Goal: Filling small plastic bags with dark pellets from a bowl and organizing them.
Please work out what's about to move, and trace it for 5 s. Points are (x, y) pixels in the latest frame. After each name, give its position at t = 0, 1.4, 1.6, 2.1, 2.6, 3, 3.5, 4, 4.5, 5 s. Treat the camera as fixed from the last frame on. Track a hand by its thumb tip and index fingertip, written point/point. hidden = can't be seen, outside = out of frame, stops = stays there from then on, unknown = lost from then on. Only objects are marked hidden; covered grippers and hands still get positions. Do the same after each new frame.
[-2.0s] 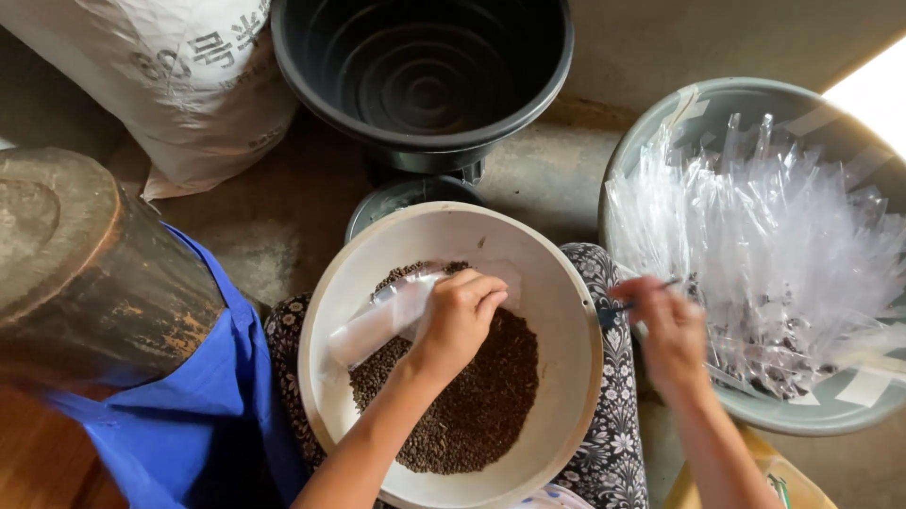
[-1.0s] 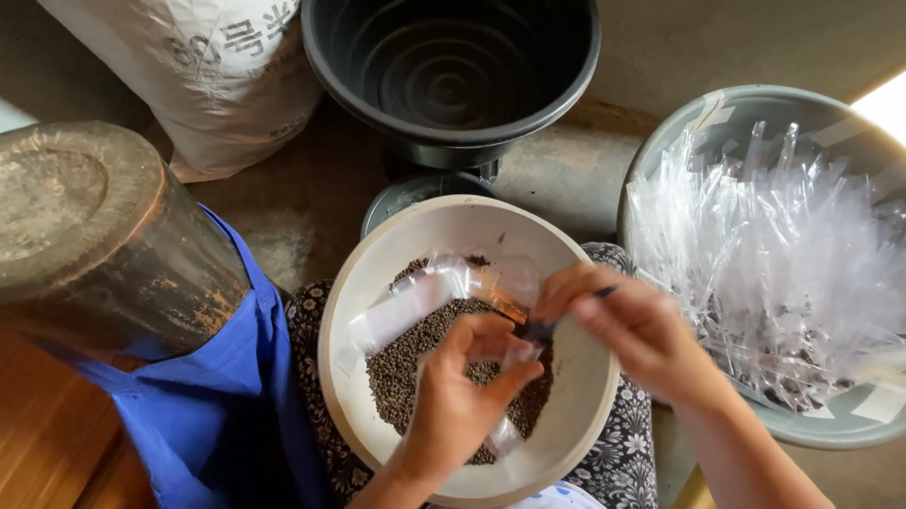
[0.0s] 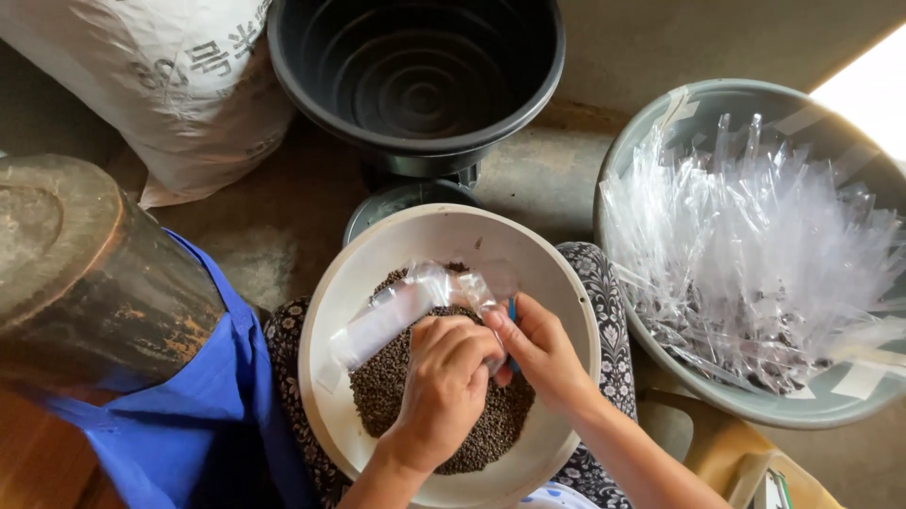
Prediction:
small blue spoon: (511, 322) hidden hidden (492, 340) (552, 316) (530, 372) (506, 434) (502, 358) (540, 351) (685, 296)
small clear plastic bag: (481, 314) (692, 276) hidden hidden hidden hidden hidden hidden hidden hidden
small clear plastic bag: hidden hidden (491, 295) (444, 379) (462, 392) (450, 359) (459, 374) (470, 356) (494, 351) (641, 246)
left hand: (485, 353)/(498, 355) (493, 324)/(501, 321) (502, 305)/(506, 311) (471, 403)/(417, 377) (531, 398)/(494, 339) (511, 353)/(487, 323) (444, 328)/(454, 309) (474, 334)/(467, 322) (498, 350)/(497, 356) (511, 277)/(510, 280)
right hand: (493, 317)/(493, 329) (697, 287)/(712, 279) (687, 285)/(661, 287) (488, 357)/(490, 364) (554, 310)/(532, 325) (484, 390)/(466, 333) (516, 431)/(467, 422) (484, 367)/(478, 372) (497, 346)/(490, 315) (660, 280)/(660, 282)

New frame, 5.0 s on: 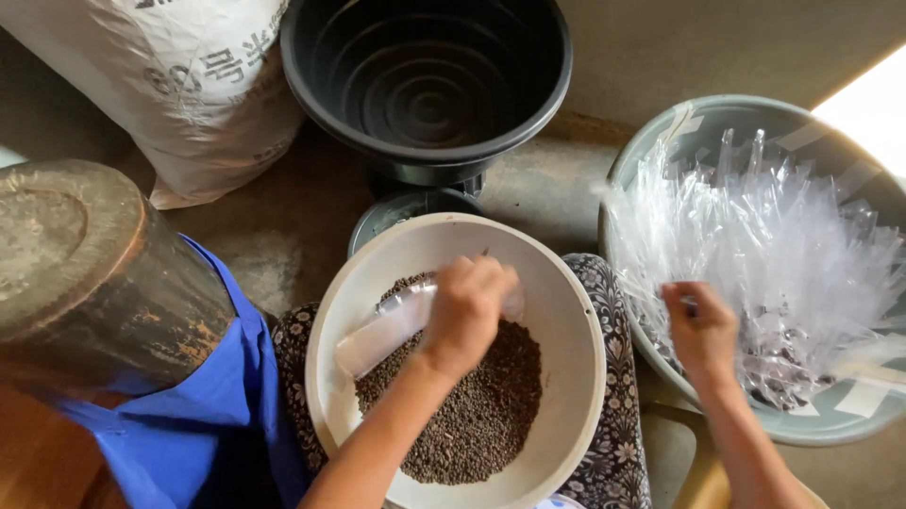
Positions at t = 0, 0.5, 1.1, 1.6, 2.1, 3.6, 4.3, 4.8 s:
small blue spoon: (688, 304) (559, 324) (587, 319) (514, 342) (489, 353) (523, 319) (544, 341) (641, 318)
small clear plastic bag: hidden (497, 293) (507, 294) (472, 312) (446, 400) (501, 338) (497, 341) (547, 266)
left hand: (515, 283)/(514, 286) (504, 301)/(505, 299) (509, 308)/(515, 302) (497, 306)/(509, 306) (469, 381)/(415, 367) (482, 357)/(496, 351) (494, 377)/(492, 346) (460, 232)/(461, 231)
right hand: (663, 288)/(662, 290) (564, 303)/(542, 294) (596, 297)/(575, 294) (516, 330)/(505, 290) (486, 370)/(492, 381) (507, 328)/(496, 296) (506, 343)/(502, 329) (617, 301)/(610, 303)

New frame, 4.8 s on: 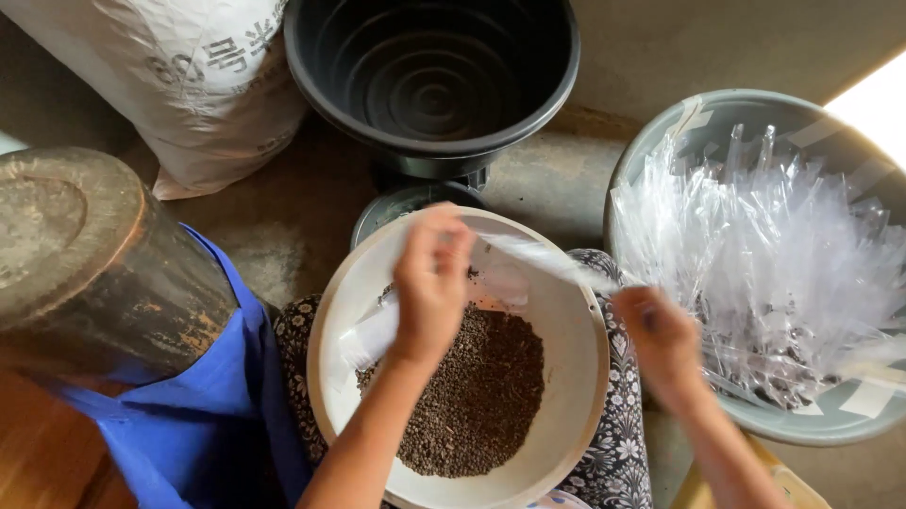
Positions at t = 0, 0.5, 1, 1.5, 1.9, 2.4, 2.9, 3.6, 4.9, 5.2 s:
small blue spoon: (647, 317) (670, 296) (498, 318) (517, 330) (550, 317) (598, 297) (515, 325) (534, 355) (484, 346) (520, 339)
small clear plastic bag: hidden (507, 297) (488, 330) (463, 424) (491, 317) (520, 306) (499, 308) (493, 366) hidden hidden
left hand: (466, 227)/(467, 225) (502, 304)/(518, 297) (489, 355)/(483, 338) (491, 407)/(473, 398) (497, 338)/(469, 310) (469, 345)/(471, 362) (492, 353)/(499, 364) (485, 335)/(489, 336) (465, 426)/(421, 401) (495, 416)/(474, 404)
right hand: (622, 299)/(615, 301) (665, 275)/(636, 275) (473, 351)/(462, 337) (518, 302)/(512, 329) (478, 371)/(471, 347) (565, 298)/(556, 295) (501, 325)/(502, 337) (495, 353)/(486, 350) (484, 364)/(476, 360) (519, 311)/(513, 339)

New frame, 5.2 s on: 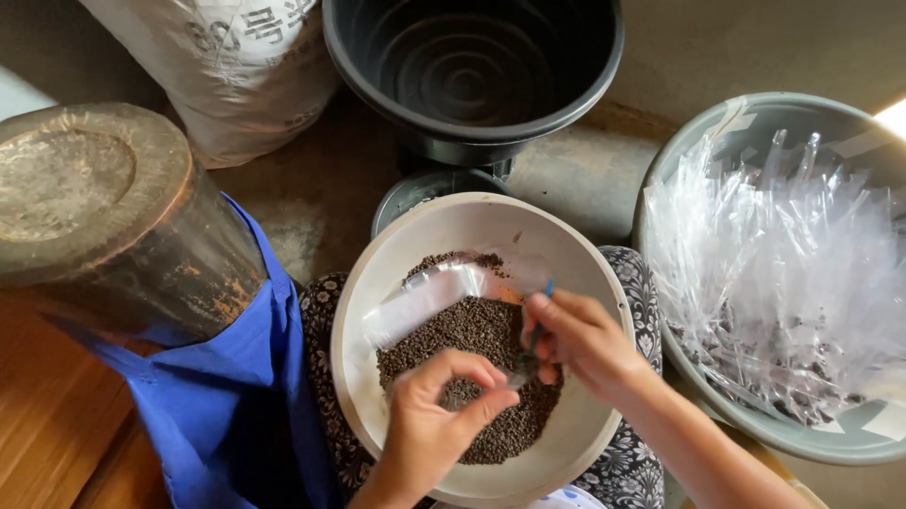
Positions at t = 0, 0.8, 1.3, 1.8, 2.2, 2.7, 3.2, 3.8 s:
small blue spoon: (538, 328) (554, 320) (564, 314) (560, 330) (551, 351) (733, 303) (544, 325) (530, 327)
small clear plastic bag: (495, 389) (544, 331) (529, 326) (515, 330) (511, 358) (684, 261) hidden hidden
small clear plastic bag: hidden hidden hidden hidden hidden hidden (505, 300) (479, 310)
left hand: (514, 401)/(495, 388) (526, 356)/(527, 379) (504, 351)/(531, 338) (517, 360)/(510, 342) (513, 331)/(510, 337) (542, 279)/(544, 282) (528, 299)/(526, 295) (517, 333)/(524, 319)
right hand: (538, 300)/(530, 327) (581, 306)/(575, 308) (544, 320)/(535, 285) (528, 340)/(523, 339) (517, 343)/(506, 338) (707, 288)/(710, 293) (554, 307)/(542, 276) (511, 341)/(501, 279)

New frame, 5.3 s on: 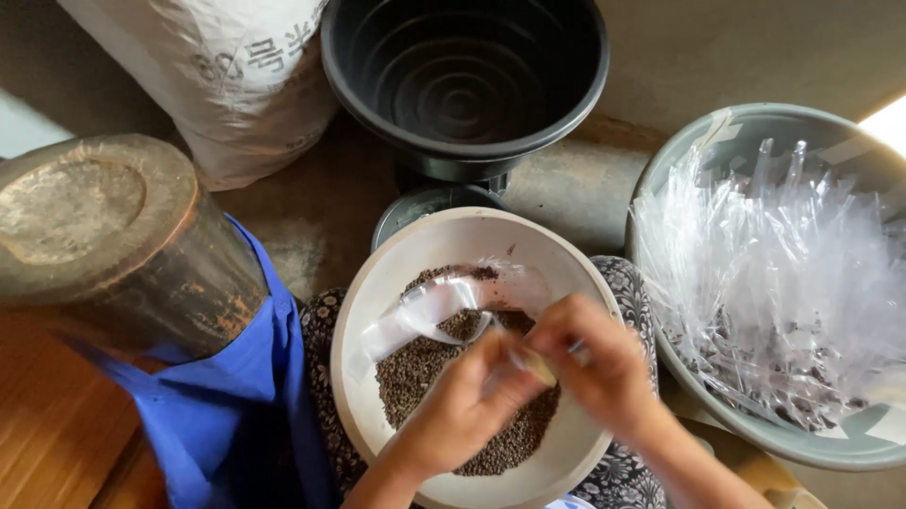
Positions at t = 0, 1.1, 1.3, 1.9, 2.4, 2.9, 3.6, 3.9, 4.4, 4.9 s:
small blue spoon: hidden (516, 451) (525, 424) (548, 360) (593, 368) (726, 292) (516, 330) (530, 347) (497, 348) (573, 314)
small clear plastic bag: (503, 353) (471, 375) (519, 323) (496, 358) (498, 290) hidden hidden hidden hidden hidden
small clear plastic bag: hidden hidden hidden hidden hidden (537, 349) (519, 324) (500, 316) (436, 390) (497, 416)
left hand: (539, 379)/(537, 374) (468, 324)/(479, 306) (498, 371)/(516, 355) (493, 354)/(496, 347) (431, 242)/(432, 238) (539, 348)/(547, 349) (493, 310)/(504, 299) (496, 308)/(501, 307) (468, 391)/(398, 358) (527, 380)/(507, 351)
right hand: (540, 348)/(539, 345) (494, 450)/(484, 447) (526, 320)/(509, 317) (520, 371)/(515, 391) (568, 359)/(563, 359) (728, 279)/(695, 280) (516, 321)/(508, 304) (536, 331)/(521, 288) (491, 362)/(492, 376) (582, 305)/(557, 312)

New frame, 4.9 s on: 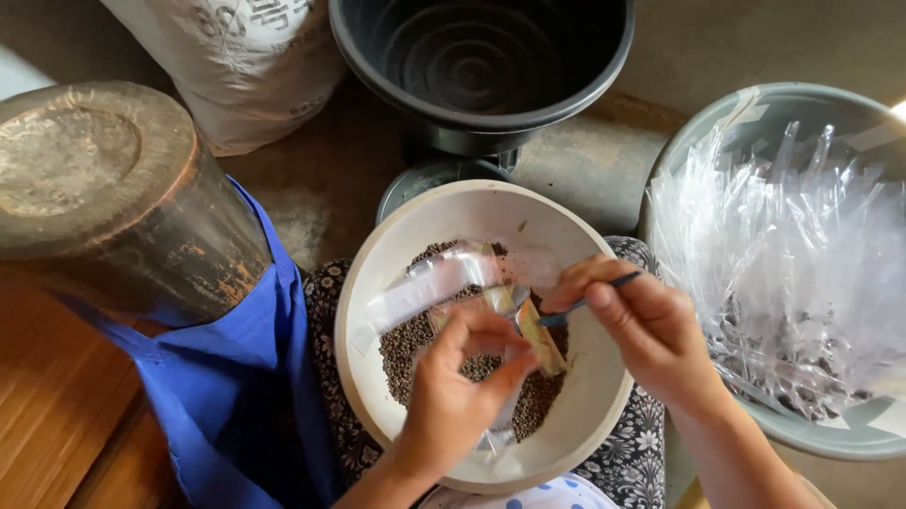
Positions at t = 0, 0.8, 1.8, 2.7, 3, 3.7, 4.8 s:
small blue spoon: (583, 301) (540, 385) (557, 331) (691, 289) (656, 301) (538, 342) hidden
small clear plastic bag: (501, 403) (475, 312) (501, 324) hidden hidden hidden hidden
small clear plastic bag: hidden hidden hidden (487, 289) (481, 339) (500, 395) (515, 311)
left hand: (533, 368)/(513, 337) (456, 271)/(466, 258) (505, 314)/(500, 328) (466, 273)/(474, 263) (541, 338)/(545, 325) (537, 403)/(511, 376) (485, 345)/(503, 319)
right hand: (593, 292)/(566, 298) (503, 385)/(487, 373) (514, 326)/(505, 323) (729, 266)/(689, 277) (494, 347)/(476, 326) (533, 330)/(530, 347) (515, 354)/(521, 351)

